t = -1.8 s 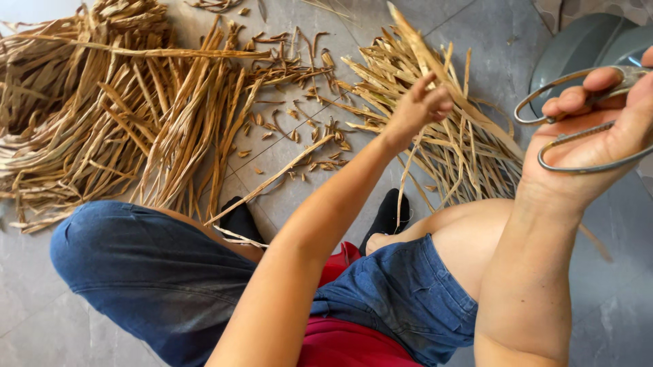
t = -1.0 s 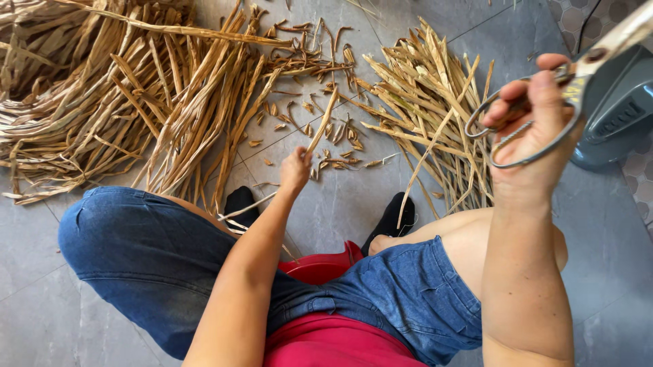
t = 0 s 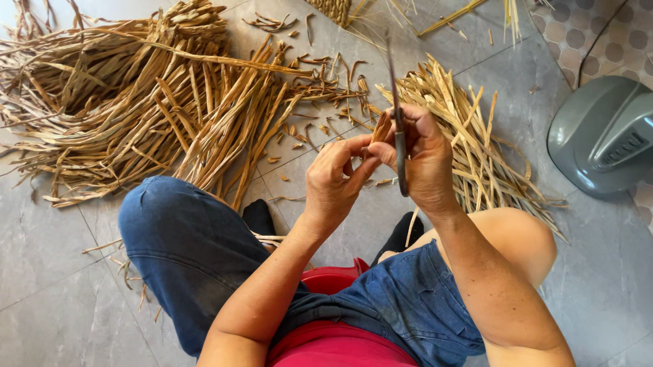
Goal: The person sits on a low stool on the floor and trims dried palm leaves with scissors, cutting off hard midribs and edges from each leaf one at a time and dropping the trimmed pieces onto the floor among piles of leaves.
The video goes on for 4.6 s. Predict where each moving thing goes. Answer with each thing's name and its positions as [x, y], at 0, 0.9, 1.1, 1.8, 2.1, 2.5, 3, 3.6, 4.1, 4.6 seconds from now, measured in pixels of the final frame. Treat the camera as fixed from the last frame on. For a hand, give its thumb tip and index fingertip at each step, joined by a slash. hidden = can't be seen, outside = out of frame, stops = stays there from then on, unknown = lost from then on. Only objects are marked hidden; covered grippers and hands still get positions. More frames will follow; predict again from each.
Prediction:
large metal scissors: [398, 120] [366, 147] [362, 147] [382, 131] [418, 115] [535, 85] [504, 86] [414, 114] [429, 99] [389, 127]
dried palm leaf strip: [373, 148] [346, 190] [343, 191] [325, 197] [353, 154] [348, 145] [286, 167] [312, 114] [330, 121] [284, 98]
left hand: [376, 158]/[368, 138] [341, 141]/[349, 135] [341, 141]/[348, 136] [352, 141]/[355, 139] [376, 154]/[371, 150] [344, 134]/[365, 130] [223, 109]/[248, 92] [323, 141]/[333, 142] [330, 153]/[336, 154] [319, 143]/[325, 128]
right hand: [371, 149]/[390, 113] [343, 176]/[365, 130] [344, 175]/[365, 135] [360, 152]/[368, 127] [386, 126]/[404, 103] [494, 81]/[517, 70] [475, 95]/[502, 70] [395, 140]/[402, 101] [407, 116]/[413, 103] [376, 135]/[376, 136]

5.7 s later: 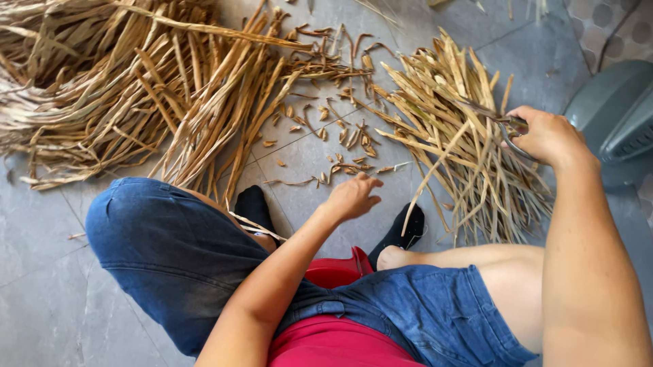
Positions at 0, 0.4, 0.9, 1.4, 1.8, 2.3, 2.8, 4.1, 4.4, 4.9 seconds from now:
large metal scissors: [502, 124] [443, 126] [438, 110] [450, 57] outside [513, 27] [426, 63] [420, 52] [384, 73] [360, 88]
long dried palm leaf strip: [209, 29] [209, 29] [219, 16] outside [420, 115] [393, 139] [358, 136] [338, 143] [324, 138] [325, 143]
left hand: [381, 199]/[382, 181] [314, 88]/[308, 76] [238, 24]/outside outside [403, 139]/[401, 148] [382, 151]/[380, 159] [380, 93]/[373, 67] [362, 82]/[366, 79] [326, 53]/[331, 49] [324, 55]/[324, 55]
right hand: [505, 144]/[509, 118] [461, 142]/[446, 107] [459, 125]/[439, 88] [444, 81]/[452, 40] [498, 39]/outside [445, 75]/[474, 31] [381, 98]/[411, 54] [378, 86]/[405, 40] [354, 113]/[373, 60] [337, 132]/[360, 73]

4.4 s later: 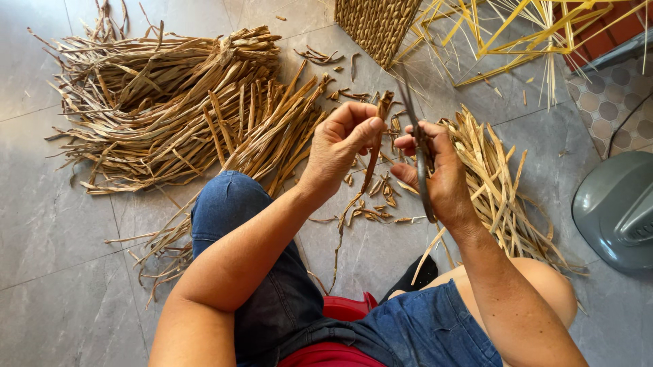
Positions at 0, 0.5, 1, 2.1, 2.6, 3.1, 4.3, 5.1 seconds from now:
large metal scissors: [418, 141] [397, 150] [396, 150] [473, 131] [389, 234] [429, 159] [413, 155] [551, 230]
long dried palm leaf strip: [365, 186] [366, 189] [371, 194] [375, 128] [305, 147] [310, 141] [416, 203] hidden
left hand: [375, 121]/[378, 118] [373, 122]/[372, 122] [375, 122]/[374, 121] [350, 97]/[361, 97] [272, 60]/[284, 53] [328, 116]/[337, 111] [424, 234]/[436, 221] [338, 240]/[340, 226]
right hand: [391, 168]/[410, 130] [374, 182]/[398, 139] [376, 178]/[389, 153] [432, 162]/[434, 140] [377, 249]/[375, 237] [417, 184]/[422, 150] [399, 172]/[395, 161] [533, 243]/[547, 226]

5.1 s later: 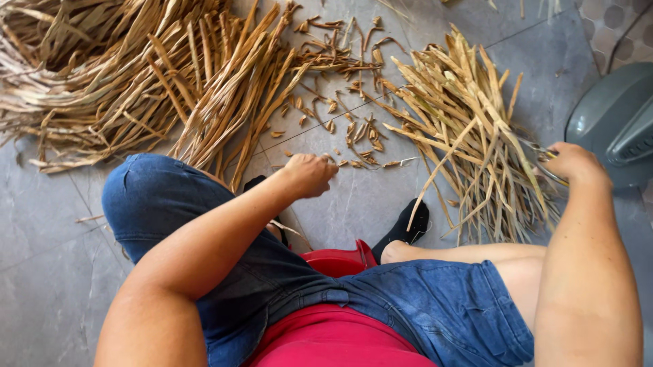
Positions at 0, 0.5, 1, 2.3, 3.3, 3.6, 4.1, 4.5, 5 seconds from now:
large metal scissors: [546, 155] [537, 103] [494, 100] [418, 91] [400, 75] [408, 73] [405, 75] [376, 102] [373, 103]
dried palm leaf strip with thick end: hidden hidden [225, 79] [373, 156] [361, 166] [351, 179] [338, 176] [340, 182] [342, 188]
left hand: [325, 189]/[327, 175] [263, 119]/[259, 110] [243, 79]/[242, 69] [357, 93]/[362, 71] [372, 89]/[358, 80] [366, 90]/[382, 79] [342, 73]/[343, 69] [343, 75]/[344, 76] [346, 78]/[345, 82]
right hand: [527, 171]/[542, 152] [516, 127]/[544, 103] [489, 128]/[508, 96] [387, 116]/[405, 82] [371, 111]/[388, 76] [377, 107]/[383, 82] [376, 110]/[385, 77] [349, 144]/[370, 84] [351, 139]/[363, 106]

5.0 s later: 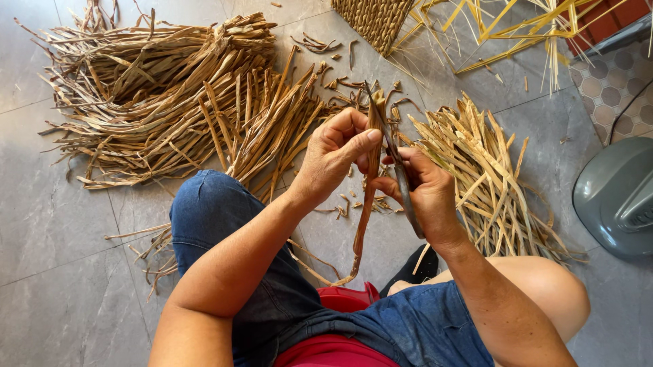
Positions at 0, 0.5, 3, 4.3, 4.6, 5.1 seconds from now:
large metal scissors: [394, 155] [392, 155] [484, 127] [446, 135] [461, 127] [450, 119]
dried palm leaf strip with thick end: [362, 224] [354, 226] [411, 184] [334, 137] [353, 147] [337, 160]
right hand: [373, 183]/[385, 157] [372, 181]/[384, 157] [445, 128]/[458, 115] [432, 153]/[430, 131] [440, 146]/[444, 117] [435, 135]/[435, 128]

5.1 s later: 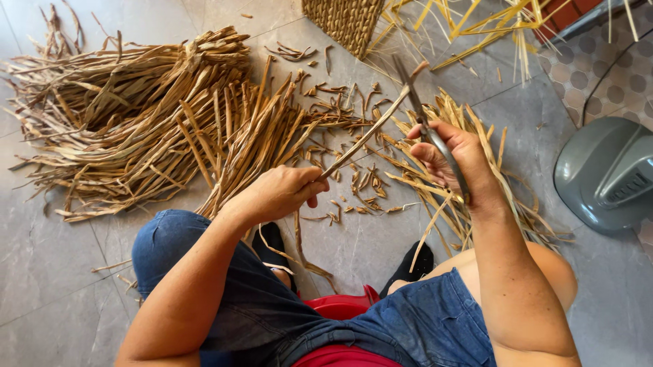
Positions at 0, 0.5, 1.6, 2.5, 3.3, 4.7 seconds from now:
large metal scissors: [426, 131] [404, 142] [572, 242] [587, 168] [437, 128] [388, 161]
dried palm leaf strip with thick end: [321, 178] [334, 114] [538, 205] hidden hidden hidden
slender dried palm leaf strip: hidden hidden hidden [264, 164] [370, 179] [358, 198]
left hand: [322, 186]/[321, 191] [337, 147]/[340, 147] [292, 109]/[293, 102] [270, 169]/[268, 170] [360, 201]/[364, 197] [371, 154]/[370, 154]
right hand: [414, 148]/[413, 139] [376, 168]/[387, 140] [574, 222]/[568, 219] [623, 144]/[610, 140] [407, 153]/[421, 128] [371, 183]/[377, 162]

